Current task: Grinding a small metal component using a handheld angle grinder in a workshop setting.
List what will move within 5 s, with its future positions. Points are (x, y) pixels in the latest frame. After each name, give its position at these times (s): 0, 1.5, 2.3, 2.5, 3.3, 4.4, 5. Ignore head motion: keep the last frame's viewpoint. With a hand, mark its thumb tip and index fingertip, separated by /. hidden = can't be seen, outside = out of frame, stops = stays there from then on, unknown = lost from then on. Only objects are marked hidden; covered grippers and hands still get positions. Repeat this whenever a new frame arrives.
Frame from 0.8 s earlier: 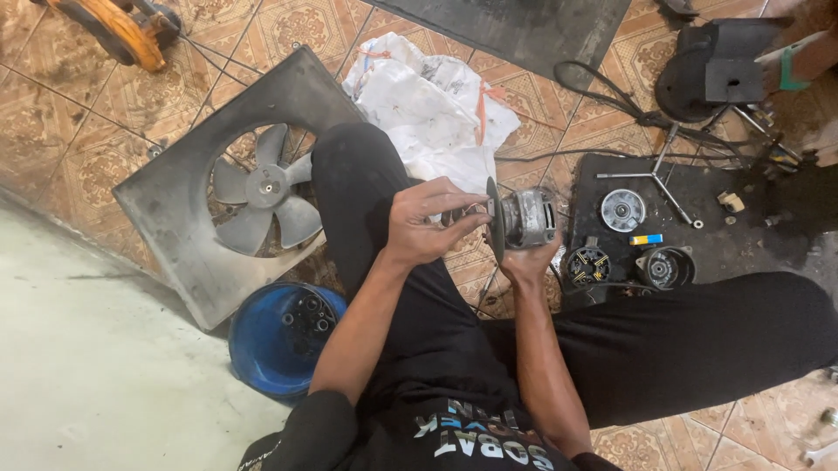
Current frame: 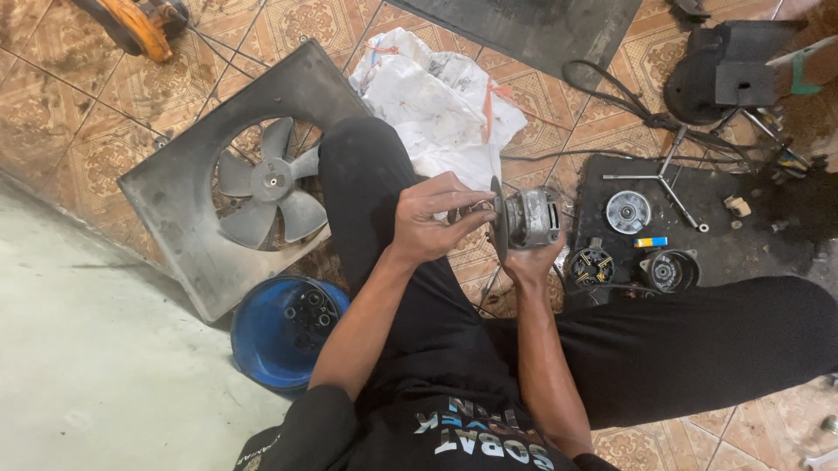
right hand: (484, 223)/(516, 204) (530, 220)/(530, 195) (479, 225)/(507, 209) (474, 227)/(510, 207) (478, 224)/(513, 200) (479, 221)/(522, 197) (491, 226)/(517, 216)

